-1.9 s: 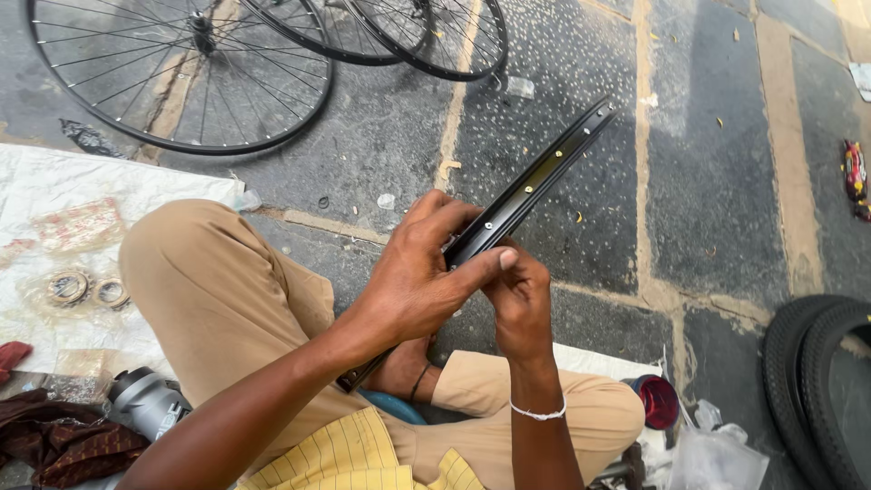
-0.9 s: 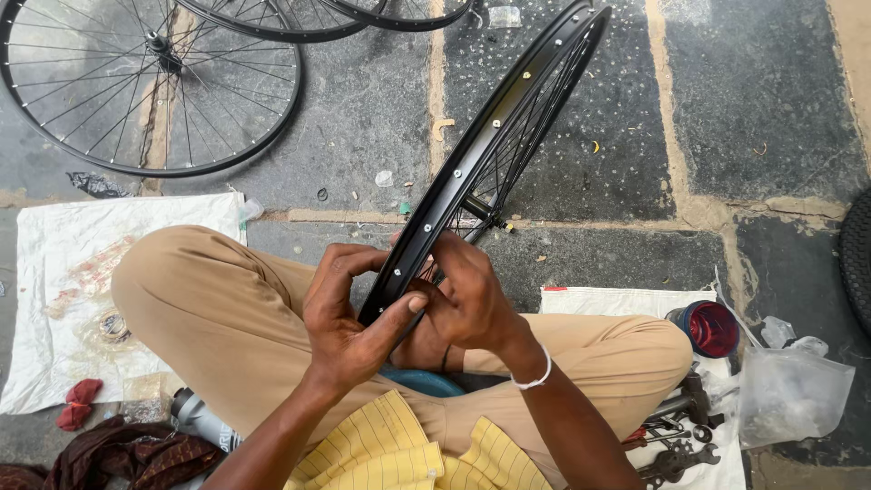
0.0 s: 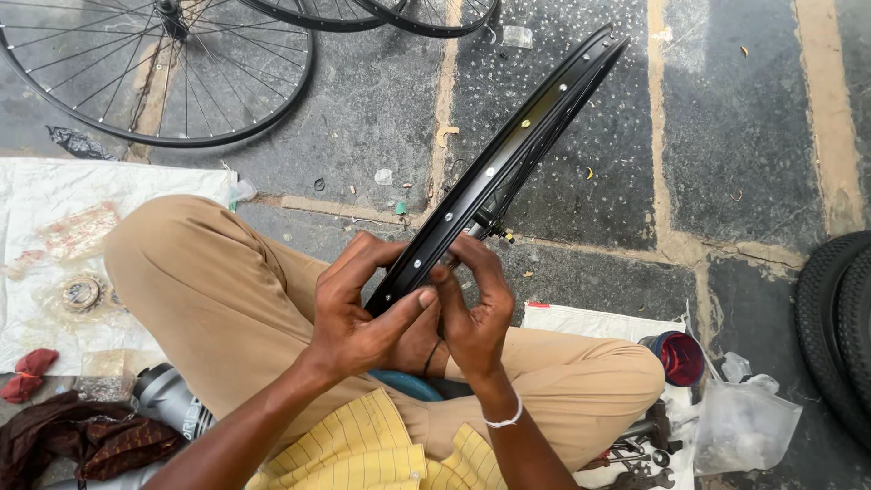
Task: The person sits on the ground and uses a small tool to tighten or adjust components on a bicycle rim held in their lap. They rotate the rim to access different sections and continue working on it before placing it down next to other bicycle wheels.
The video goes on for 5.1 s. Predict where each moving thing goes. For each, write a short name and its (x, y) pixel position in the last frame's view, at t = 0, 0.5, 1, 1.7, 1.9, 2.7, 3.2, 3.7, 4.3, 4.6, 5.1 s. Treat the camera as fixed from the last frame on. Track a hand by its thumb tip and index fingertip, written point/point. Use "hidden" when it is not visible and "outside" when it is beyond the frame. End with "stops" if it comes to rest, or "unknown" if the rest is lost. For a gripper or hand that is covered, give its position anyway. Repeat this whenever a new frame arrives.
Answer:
black spoked bicycle wheel: (487, 211) (471, 218) (472, 217) (467, 218) (470, 213) (479, 202) (466, 212) (494, 217) (515, 213) (523, 219) (547, 261)
small round metal spoke wrench: (449, 259) hidden hidden hidden hidden (479, 244) hidden hidden hidden (537, 244) (567, 243)
left hand: (428, 294)/(415, 245) (425, 305)/(404, 261) (430, 303)/(423, 246) (437, 293)/(411, 251) (442, 299)/(418, 249) (449, 271)/(430, 219) (439, 298)/(420, 252) (474, 297)/(454, 251) (509, 293)/(488, 235) (521, 299)/(496, 239) (518, 256)/(490, 236)
right hand: (436, 274)/(449, 245) (416, 273)/(424, 245) (418, 298)/(433, 274) (443, 287)/(421, 233) (432, 276)/(426, 235) (462, 265)/(485, 243) (434, 266)/(432, 230) (463, 283)/(465, 242) (506, 263)/(504, 241) (537, 254)/(539, 238) (581, 232)/(573, 232)

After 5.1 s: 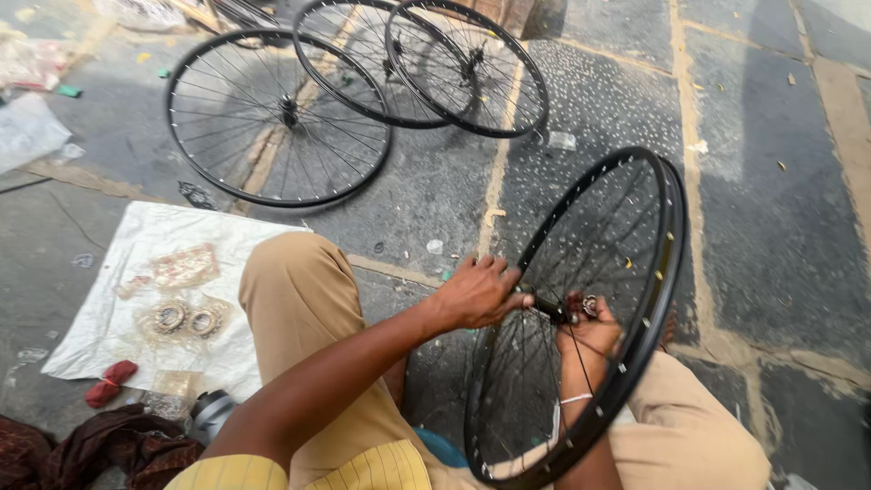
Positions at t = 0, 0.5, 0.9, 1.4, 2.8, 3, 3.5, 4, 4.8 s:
black spoked bicycle wheel: (565, 316) (559, 312) (557, 312) (561, 324) (518, 306) (517, 308) stops
small round metal spoke wrench: (589, 306) (583, 300) (589, 297) (589, 313) hidden hidden (565, 303) stops
left hand: (532, 299)/(510, 281) (507, 269)/(503, 280) (520, 280)/(507, 304) (511, 362)/(514, 294) (493, 269)/(480, 296) (489, 274)/(474, 294) stops
right hand: (604, 297)/(596, 296) (595, 285)/(591, 293) (601, 291)/(592, 296) (600, 301)/(585, 303) (567, 298)/(564, 291) (577, 297)/(567, 289) (577, 300)/(568, 304) stops

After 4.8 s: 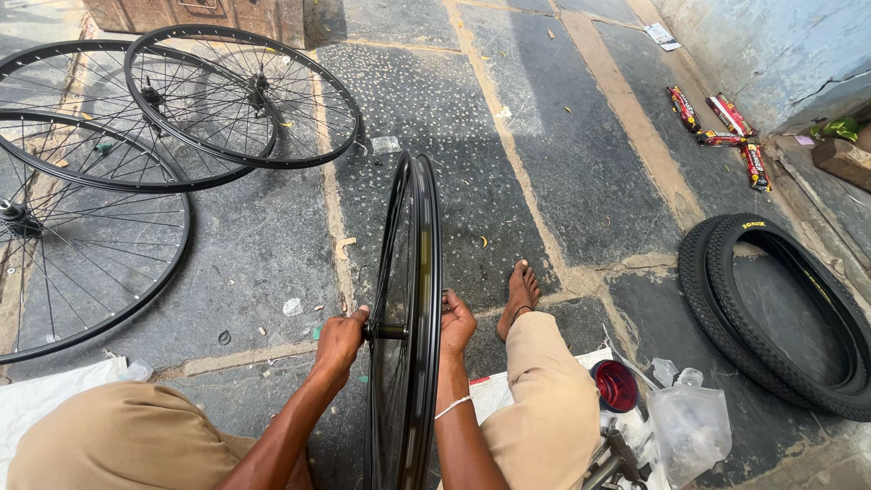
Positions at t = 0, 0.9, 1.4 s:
black spoked bicycle wheel: (400, 331) (410, 294) (398, 160)
small round metal spoke wrench: (445, 301) (466, 297) (544, 325)
left hand: (362, 312)/(366, 337) (411, 328)/(370, 253) (381, 151)/(373, 132)
right hand: (454, 292)/(447, 299) (477, 290)/(471, 291) (561, 322)/(548, 317)

